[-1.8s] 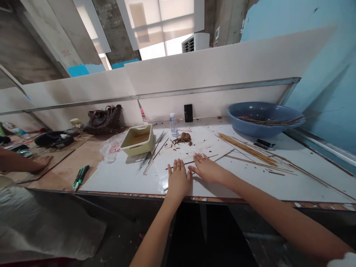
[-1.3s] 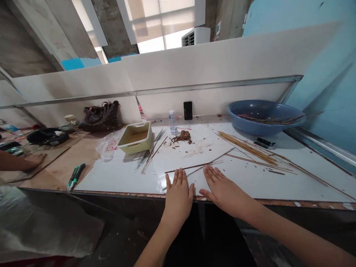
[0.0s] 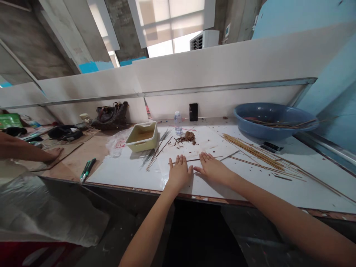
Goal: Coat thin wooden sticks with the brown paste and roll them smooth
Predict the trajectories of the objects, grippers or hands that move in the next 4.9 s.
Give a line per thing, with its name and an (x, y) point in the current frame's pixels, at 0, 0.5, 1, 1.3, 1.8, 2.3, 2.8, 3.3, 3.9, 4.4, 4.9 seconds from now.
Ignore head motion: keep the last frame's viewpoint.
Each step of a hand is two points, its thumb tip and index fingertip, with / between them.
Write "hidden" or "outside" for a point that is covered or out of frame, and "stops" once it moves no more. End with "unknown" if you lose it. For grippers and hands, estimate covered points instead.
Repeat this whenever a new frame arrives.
thin wooden stick coated with brown paste: (194, 160) (194, 159) (194, 158) (194, 163) (194, 162) (193, 161) (195, 161) (196, 168) (196, 169) (196, 168) (194, 165)
left hand: (191, 167)/(186, 158) (191, 166)/(185, 158) (191, 167)/(185, 157) (192, 170)/(186, 160) (190, 169)/(185, 160) (190, 168)/(185, 159) (189, 168)/(185, 159) (195, 175)/(189, 164) (194, 176)/(190, 163) (193, 174)/(189, 162) (190, 170)/(187, 158)
right hand: (194, 170)/(198, 157) (193, 166)/(197, 154) (193, 167)/(198, 155) (195, 174)/(200, 159) (195, 174)/(199, 159) (194, 173)/(200, 158) (195, 172)/(199, 158) (194, 181)/(199, 164) (194, 177)/(197, 159) (193, 176)/(196, 159) (192, 171)/(193, 155)

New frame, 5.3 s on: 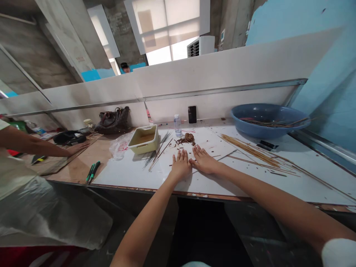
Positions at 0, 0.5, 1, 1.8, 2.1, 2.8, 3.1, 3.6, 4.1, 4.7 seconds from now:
left hand: (189, 162)/(186, 152) (188, 160)/(185, 150) (188, 161)/(184, 151) (190, 162)/(186, 152) (191, 164)/(186, 153) (189, 160)/(186, 150) (191, 168)/(188, 156) (191, 168)/(187, 158) (193, 174)/(189, 162) (190, 162)/(187, 154)
right hand: (189, 161)/(192, 150) (187, 158)/(193, 148) (188, 159)/(194, 149) (189, 162)/(190, 152) (189, 164)/(193, 152) (189, 159)/(193, 149) (192, 169)/(194, 156) (193, 170)/(194, 155) (194, 173)/(197, 157) (193, 160)/(195, 149)

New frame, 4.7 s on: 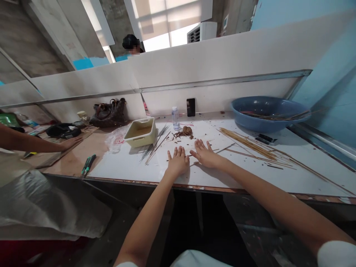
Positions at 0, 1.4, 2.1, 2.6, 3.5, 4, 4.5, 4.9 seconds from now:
left hand: (187, 156)/(184, 147) (189, 164)/(184, 154) (188, 161)/(184, 153) (188, 164)/(183, 154) (186, 162)/(180, 153) (191, 163)/(184, 155) (191, 158)/(186, 150) (189, 160)/(185, 152)
right hand: (190, 154)/(193, 142) (190, 168)/(192, 154) (190, 164)/(192, 151) (192, 167)/(193, 155) (194, 164)/(194, 153) (193, 164)/(193, 152) (191, 160)/(193, 149) (194, 164)/(194, 151)

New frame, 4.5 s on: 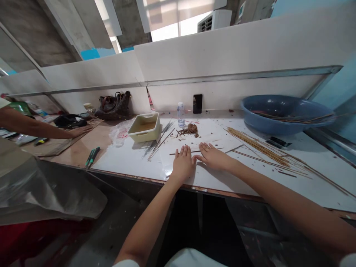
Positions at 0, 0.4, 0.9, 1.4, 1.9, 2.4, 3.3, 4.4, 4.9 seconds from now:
left hand: (195, 157)/(189, 148) (192, 159)/(189, 150) (192, 157)/(186, 148) (189, 155)/(185, 147) (189, 155)/(185, 147) (190, 168)/(187, 157) (188, 159)/(185, 150) (199, 154)/(201, 156) (198, 154)/(201, 157)
right hand: (195, 159)/(197, 147) (197, 163)/(198, 149) (196, 161)/(197, 148) (195, 158)/(199, 147) (197, 160)/(199, 148) (210, 176)/(208, 160) (208, 148)/(207, 150) (206, 152)/(204, 154) (207, 153)/(205, 155)

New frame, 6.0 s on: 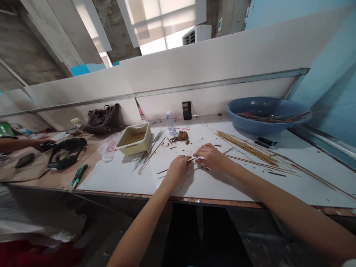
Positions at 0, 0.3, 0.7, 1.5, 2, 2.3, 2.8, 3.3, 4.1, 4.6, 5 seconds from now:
left hand: (190, 162)/(192, 160) (192, 163)/(194, 162) (189, 161)/(191, 162) (180, 164)/(182, 157) (185, 176)/(183, 165) (184, 174)/(180, 163) (183, 174)/(179, 163) (184, 173)/(179, 163) (182, 167)/(175, 159) (183, 169)/(176, 160) (184, 181)/(179, 169)
right hand: (195, 161)/(193, 159) (196, 160)/(195, 162) (202, 156)/(201, 158) (197, 158)/(196, 152) (179, 181)/(184, 165) (181, 176)/(183, 163) (183, 176)/(186, 162) (185, 178)/(187, 163) (186, 174)/(187, 159) (186, 176)/(188, 160) (196, 188)/(196, 167)

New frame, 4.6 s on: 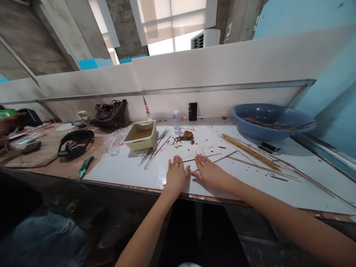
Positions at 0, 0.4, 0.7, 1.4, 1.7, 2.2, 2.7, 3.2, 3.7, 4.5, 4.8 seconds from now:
left hand: (188, 166)/(181, 157) (189, 177)/(184, 166) (187, 168)/(182, 159) (187, 167)/(181, 158) (188, 175)/(183, 164) (187, 173)/(183, 163) (186, 167)/(180, 158) (182, 174)/(182, 163) (195, 167)/(197, 162) (201, 166)/(202, 165) (198, 166)/(200, 165)
right hand: (191, 173)/(192, 158) (200, 185)/(200, 166) (204, 166)/(202, 155) (204, 167)/(204, 155) (207, 173)/(207, 159) (206, 173)/(206, 159) (205, 168)/(204, 156) (215, 161)/(213, 164) (211, 163)/(209, 164) stops

